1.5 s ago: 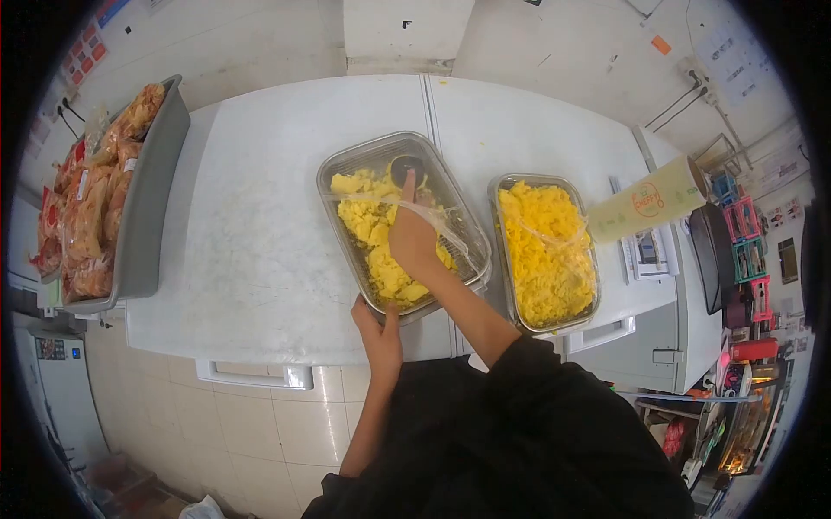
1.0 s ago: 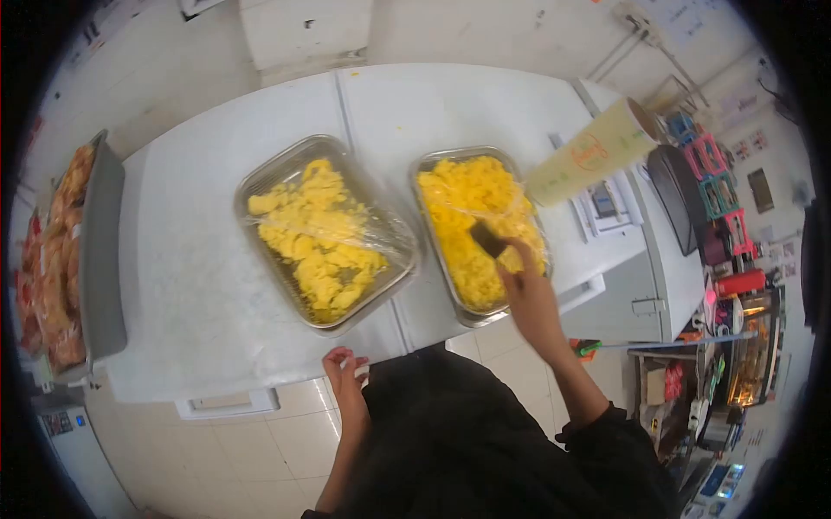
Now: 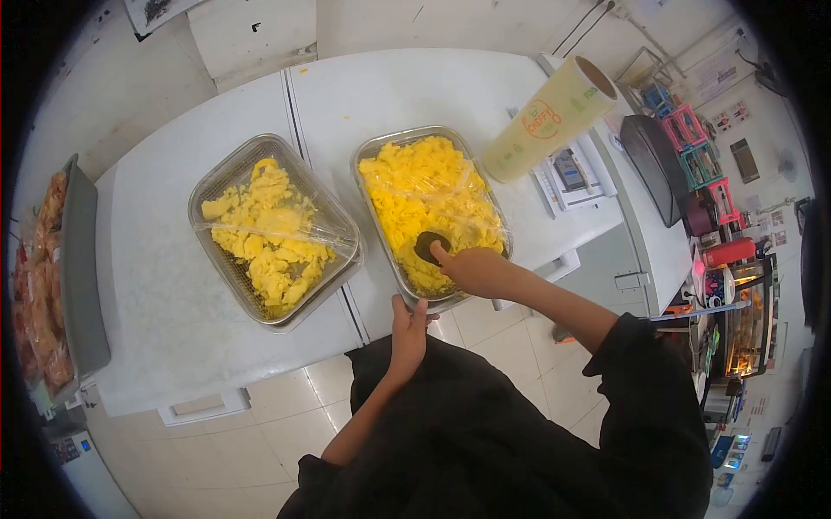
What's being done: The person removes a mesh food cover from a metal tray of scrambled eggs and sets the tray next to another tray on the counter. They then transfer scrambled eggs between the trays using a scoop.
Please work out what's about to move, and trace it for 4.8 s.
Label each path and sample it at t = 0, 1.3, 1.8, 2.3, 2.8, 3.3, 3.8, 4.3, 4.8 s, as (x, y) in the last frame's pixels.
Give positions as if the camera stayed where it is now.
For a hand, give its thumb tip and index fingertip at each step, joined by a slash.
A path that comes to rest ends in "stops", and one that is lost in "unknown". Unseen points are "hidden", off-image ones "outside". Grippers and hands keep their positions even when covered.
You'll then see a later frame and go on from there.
black scoop: (432, 248) (472, 245) (470, 258) (468, 248) (259, 276) (256, 228) (265, 204) (270, 251) (235, 226)
clear plastic wrap cover: (278, 230) (278, 230) (278, 230) (278, 230) (278, 230) (245, 213) (273, 207) (268, 210) (270, 226)
small piece of scrambled egg: hidden (362, 277) (348, 281) (332, 287) hidden hidden hidden hidden hidden
left hand: (424, 299)/(418, 302) (414, 308)/(400, 297) (366, 290)/(360, 275) (339, 295)/(325, 283) (269, 317)/(235, 311) (196, 253)/(187, 228) (223, 247)/(228, 230) (213, 208)/(210, 203) (210, 224)/(207, 219)
right hand: (446, 274)/(439, 246) (496, 240)/(477, 240) (494, 256)/(473, 256) (494, 245)/(474, 249) (279, 260)/(292, 270) (270, 232)/(275, 228) (293, 244)/(279, 201) (301, 288)/(273, 247) (257, 261)/(234, 224)

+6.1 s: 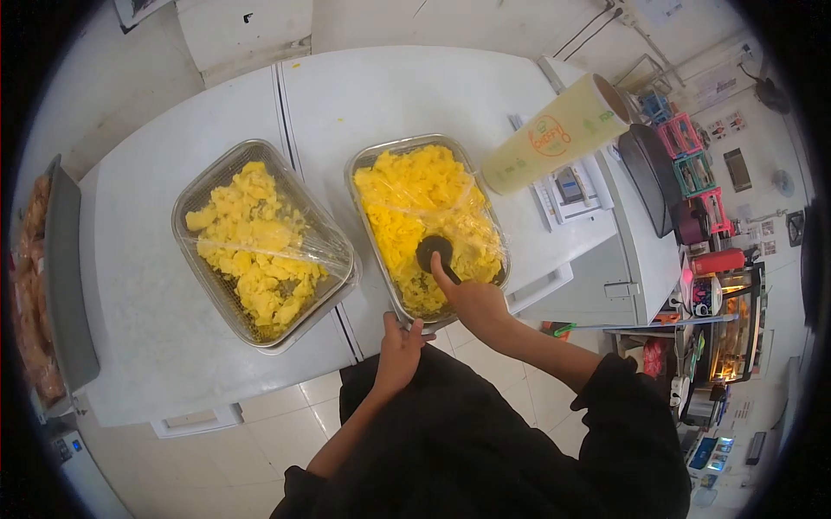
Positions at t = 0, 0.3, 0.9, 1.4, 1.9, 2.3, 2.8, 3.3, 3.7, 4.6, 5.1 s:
black scoop: (435, 256) (444, 279) (424, 288) (463, 278) (471, 265) (347, 270) (255, 272) (258, 288) (240, 266) (218, 207) (246, 258)
left hand: (419, 321)/(408, 322) (416, 319)/(408, 320) (419, 318)/(407, 316) (424, 323)/(412, 321) (379, 340)/(381, 342) (244, 373)/(253, 370) (202, 340)/(197, 331) (205, 236)/(208, 222) (195, 246)/(193, 244) (194, 234)/(193, 227) (199, 240)/(197, 235)
right hand: (461, 298)/(436, 257) (474, 308)/(448, 270) (444, 298)/(439, 278) (489, 275)/(464, 276) (497, 261)/(471, 259) (379, 257)/(355, 261) (302, 298)/(257, 267) (300, 322)/(261, 285) (265, 295)/(239, 255) (228, 252)/(213, 219) (274, 305)/(248, 257)

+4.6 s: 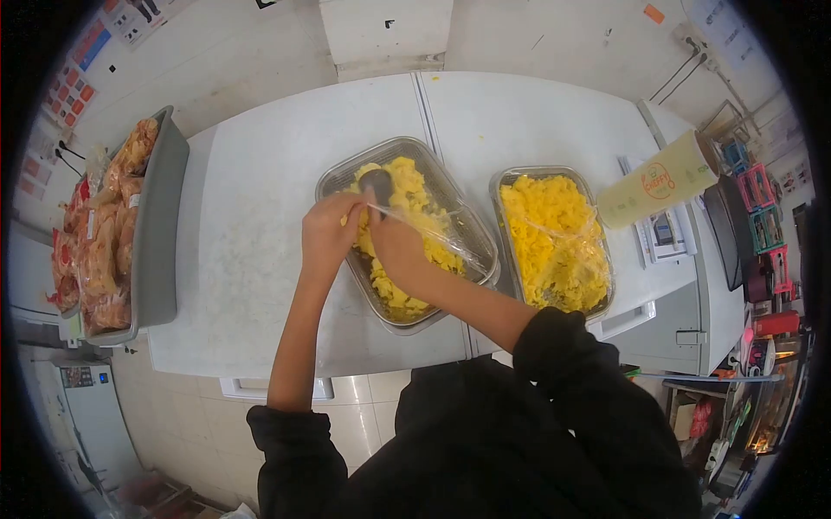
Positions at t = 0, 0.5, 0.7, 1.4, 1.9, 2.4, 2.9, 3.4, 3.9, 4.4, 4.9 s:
black scoop: (377, 188) (405, 239) (515, 269) (564, 277) (611, 277) (602, 286) (585, 293) (563, 298) (592, 290) (532, 270) (415, 251)
left hand: (359, 205)/(360, 198) (362, 212)/(362, 207) (384, 253)/(378, 237) (537, 323)/(528, 327) (539, 320)/(526, 321) (535, 319)/(527, 321) (538, 320)/(531, 320) (549, 319)/(540, 319) (533, 324)/(529, 320) (437, 339)/(443, 341) (358, 248)/(359, 226)
right hand: (378, 231)/(370, 198) (422, 287)/(409, 238) (539, 325)/(540, 276) (568, 311)/(586, 291) (619, 316)/(622, 278) (619, 317)/(601, 283) (597, 320)/(595, 288) (582, 307)/(569, 291) (612, 289)/(592, 288) (562, 268)/(533, 267) (450, 284)/(419, 248)

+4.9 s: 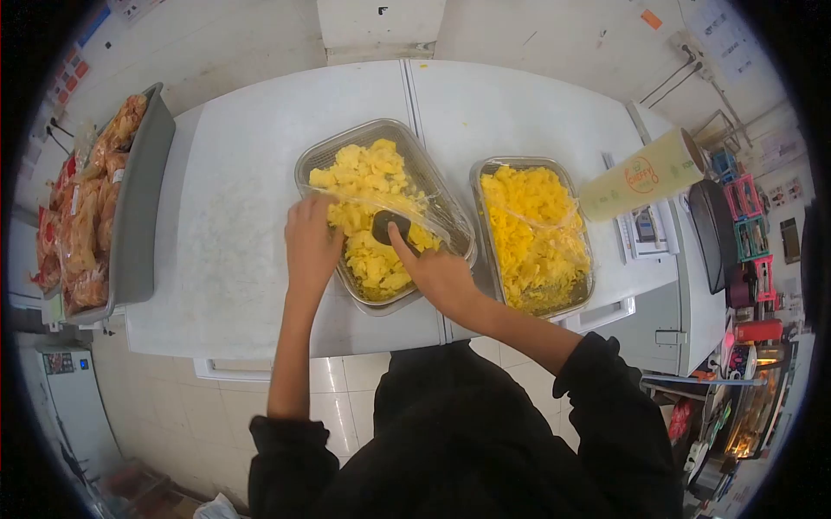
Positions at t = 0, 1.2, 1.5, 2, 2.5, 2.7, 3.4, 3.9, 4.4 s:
black scoop: (391, 230) (391, 185) (408, 234) (579, 275) (537, 271) (529, 277) (544, 288) (564, 277) (564, 268)
clear plastic wrap cover: (387, 206) (405, 202) (401, 212) (389, 215) stops
left hand: (334, 224)/(335, 201) (356, 180)/(354, 173) (356, 188)/(356, 183) (484, 325)/(475, 302) (511, 311)/(502, 311) (512, 313)/(504, 313) (532, 308)/(520, 308) (530, 314)/(521, 311) (508, 334)/(507, 321)
right hand: (425, 265)/(395, 226) (385, 222)/(384, 177) (425, 282)/(413, 228) (570, 303)/(587, 274) (539, 294)/(557, 266) (529, 305)/(542, 273) (566, 291)/(547, 285) (587, 282)/(568, 284) (591, 270)/(566, 268)

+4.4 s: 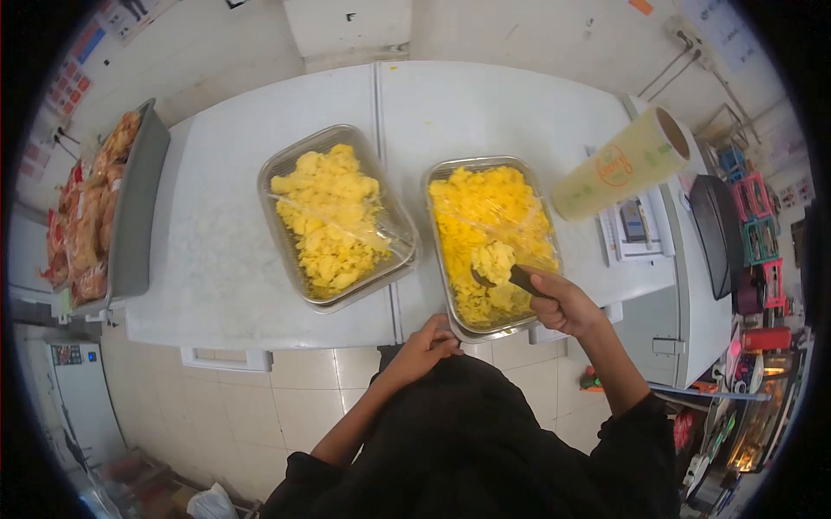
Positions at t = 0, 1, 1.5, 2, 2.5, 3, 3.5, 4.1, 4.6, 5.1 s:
black scoop: (506, 270) (357, 222) (373, 238) (498, 264) (473, 268) (488, 304) (525, 295) (387, 245) (305, 246) (301, 168)
clear plastic wrap cover: (338, 218) (372, 206) (379, 205) (338, 211) (338, 211) (338, 211) (338, 211) (338, 211) (340, 192) (350, 197)
left hand: (451, 338)/(452, 325) (340, 197)/(344, 196) (349, 189)/(351, 187) (378, 266)/(380, 263) (467, 329)/(460, 323) (470, 328)/(464, 323) (460, 329)/(457, 326) (294, 242)/(290, 229) (283, 176)/(286, 160) (277, 176)/(278, 169)
right hand: (536, 273)/(511, 270) (371, 252)/(371, 223) (387, 282)/(366, 240) (505, 312)/(515, 267) (481, 302)/(480, 263) (504, 314)/(492, 291) (547, 293)/(527, 291) (417, 238)/(396, 245) (327, 240)/(325, 251) (314, 205)/(310, 166)

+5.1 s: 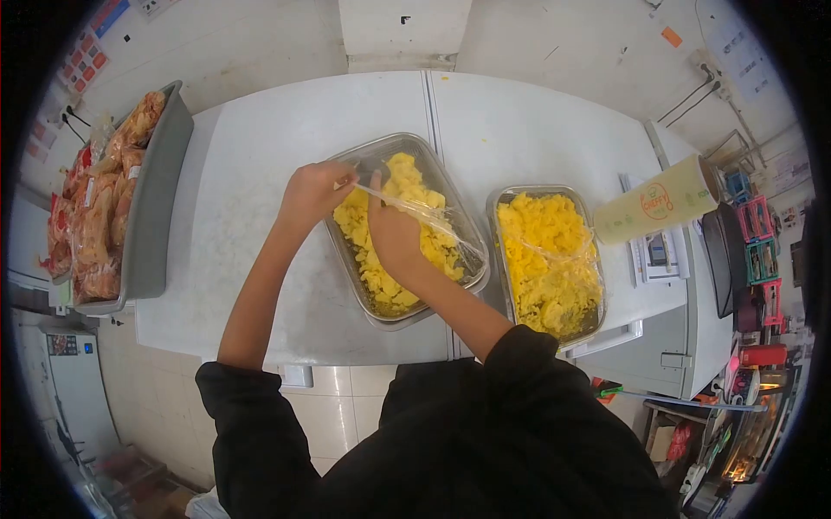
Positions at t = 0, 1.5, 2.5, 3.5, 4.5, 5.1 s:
black scoop: (373, 175) (559, 257) (546, 284) (564, 294) (572, 315) (560, 320)
clear plastic wrap cover: (415, 210) (399, 226) stops
left hand: (350, 182)/(351, 174) (348, 235)/(348, 228) (529, 343)/(522, 343) (526, 344)/(519, 342) (520, 342)/(518, 342) (542, 337)/(538, 336)
right hand: (382, 216)/(383, 175) (570, 304)/(578, 262) (550, 320)/(550, 280) (587, 321)/(568, 296) (581, 348)/(585, 311) (575, 333)/(560, 322)

